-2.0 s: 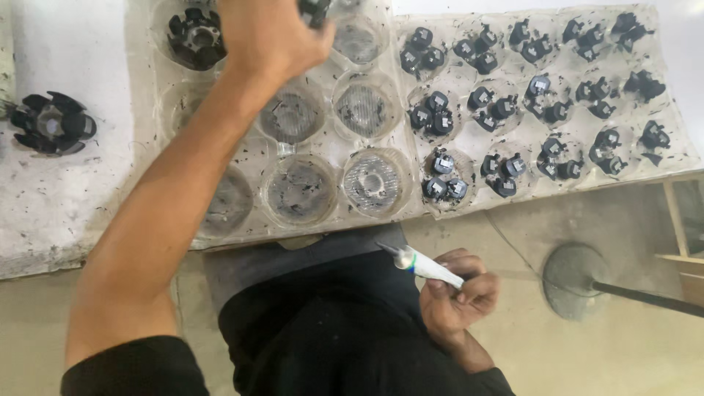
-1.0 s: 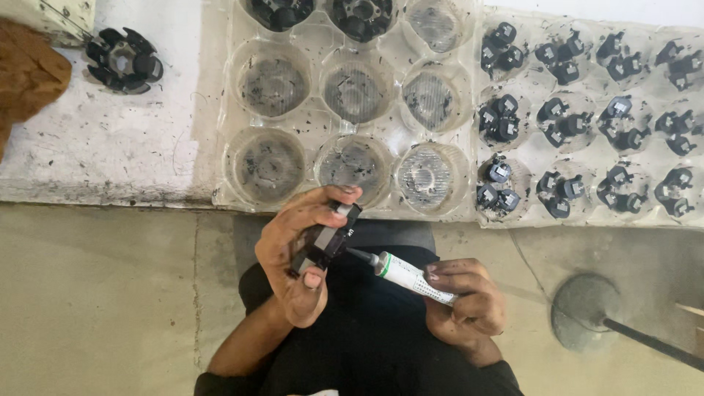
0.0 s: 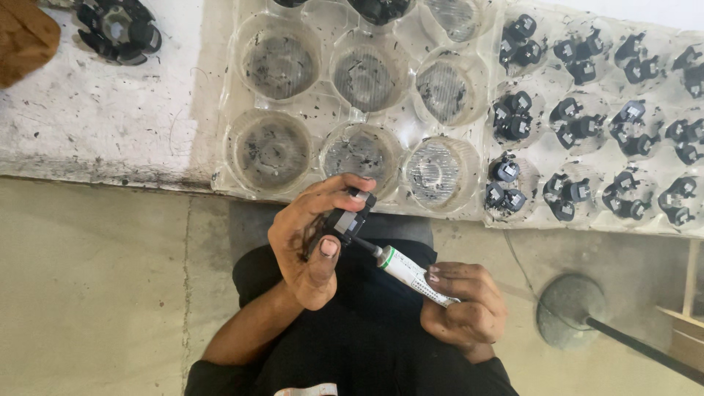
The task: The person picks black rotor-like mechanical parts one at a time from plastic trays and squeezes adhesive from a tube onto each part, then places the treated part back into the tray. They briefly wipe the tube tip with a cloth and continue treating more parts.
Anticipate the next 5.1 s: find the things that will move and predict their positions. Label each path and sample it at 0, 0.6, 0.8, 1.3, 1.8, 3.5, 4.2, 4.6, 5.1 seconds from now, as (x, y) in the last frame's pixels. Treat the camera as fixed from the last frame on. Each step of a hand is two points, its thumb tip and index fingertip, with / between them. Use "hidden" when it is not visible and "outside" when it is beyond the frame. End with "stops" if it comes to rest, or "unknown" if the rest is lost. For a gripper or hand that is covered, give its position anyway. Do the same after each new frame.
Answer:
white adhesive tube: (409, 273) (421, 271) (416, 269) (414, 269) (425, 270) (585, 253) (470, 236) (447, 271) (443, 266)
black rotor with metal hub: (343, 222) (330, 218) (336, 218) (335, 218) (341, 220) (450, 11) stops
black rotor with metal hub: hidden hidden hidden hidden hidden hidden (428, 216) (364, 193) (378, 210)
left hand: (332, 240)/(354, 200) (279, 219)/(316, 177) (294, 210)/(330, 174) (296, 203)/(334, 176) (310, 200)/(351, 180) unknown
right hand: (428, 279)/(453, 306) (431, 276)/(464, 300) (432, 272)/(459, 300) (426, 281)/(456, 302) (442, 275)/(473, 305) (588, 264)/(601, 286) (480, 261)/(498, 261) (448, 277)/(488, 304) (459, 267)/(488, 302)

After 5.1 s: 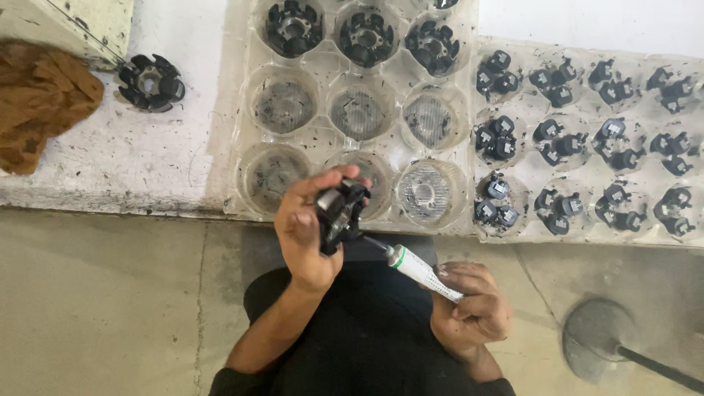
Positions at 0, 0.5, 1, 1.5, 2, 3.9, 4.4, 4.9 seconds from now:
white adhesive tube: (419, 272) (400, 274) (406, 276) (407, 273) (413, 272) (498, 164) (494, 164) (502, 183)
black rotor with metal hub: (342, 215) (339, 229) (344, 224) (331, 217) (341, 220) hidden hidden hidden
left hand: (292, 210)/(335, 174) (314, 236)/(346, 208) (314, 224)/(349, 204) (289, 208)/(325, 188) (303, 203)/(336, 182) unknown
right hand: (435, 272)/(461, 303) (419, 274)/(438, 302) (425, 279)/(442, 306) (421, 277)/(444, 301) (431, 278)/(449, 301) (499, 167)/(522, 186) (496, 171)/(518, 190) (502, 187)/(525, 208)

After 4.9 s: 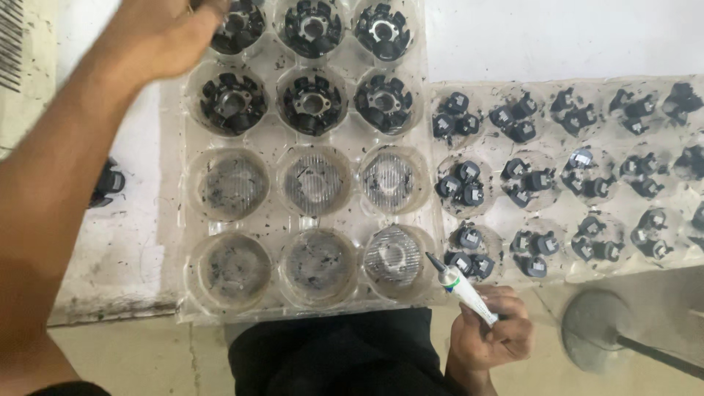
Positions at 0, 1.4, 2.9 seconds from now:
white adhesive tube: (464, 293) outside outside
black rotor with metal hub: hidden outside (275, 378)
right hand: (464, 299)/(491, 325) outside outside

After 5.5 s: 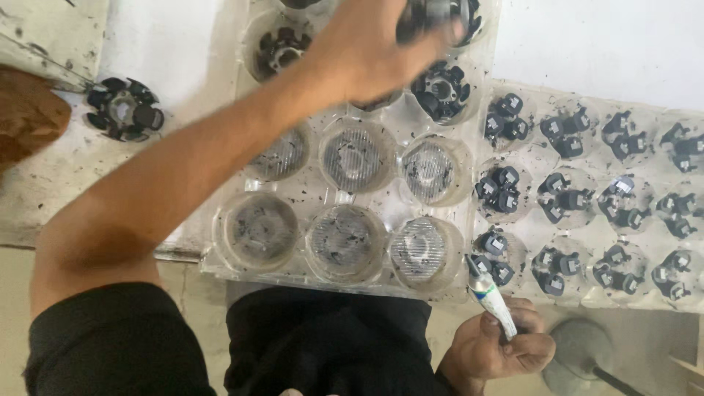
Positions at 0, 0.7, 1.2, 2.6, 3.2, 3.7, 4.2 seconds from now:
white adhesive tube: (493, 301) (383, 379) (372, 386) outside (375, 395) stops
black rotor with metal hub: hidden (305, 359) outside (266, 391) (285, 355) (291, 346) (298, 347)
right hand: (495, 310)/(512, 336) (386, 395)/(406, 387) (380, 389)/outside outside outside outside outside

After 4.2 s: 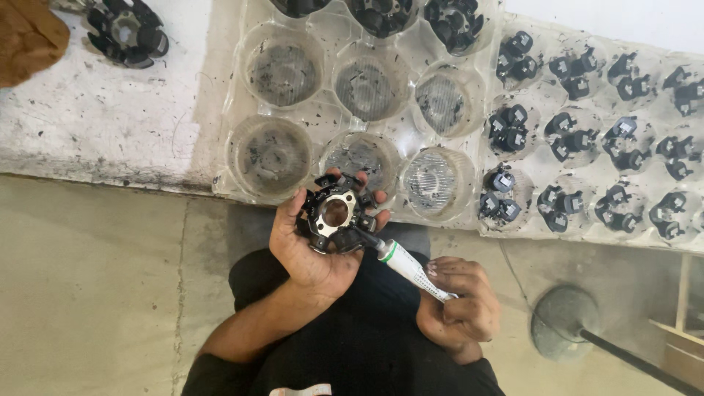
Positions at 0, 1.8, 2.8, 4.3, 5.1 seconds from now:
white adhesive tube: (409, 268) (549, 186) (405, 252) (397, 257) (410, 255)
black rotor with metal hub: hidden hidden (359, 189) (329, 196) (338, 197)
right hand: (423, 274)/(450, 304) (547, 194)/(555, 216) (408, 266)/(444, 277) (418, 261)/(435, 290) (429, 264)/(447, 289)

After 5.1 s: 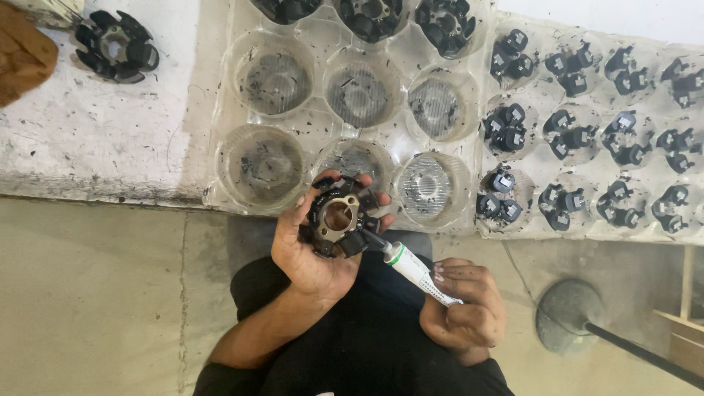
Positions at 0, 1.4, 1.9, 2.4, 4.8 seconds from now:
white adhesive tube: (415, 271) (476, 254) (496, 243) (503, 234) (22, 115)
black rotor with metal hub: (444, 22) (444, 22) (444, 22) (444, 22) (434, 38)
black rotor with metal hub: (338, 216) outside hidden hidden hidden
clear plastic tray with large round pockets: (356, 90) (356, 90) (356, 90) (356, 90) (343, 54)
left hand: (298, 198)/(336, 176) outside unknown
right hand: (435, 278)/(455, 305) (522, 250)/(550, 279) (547, 215)/(572, 239) (552, 218)/(567, 244) outside

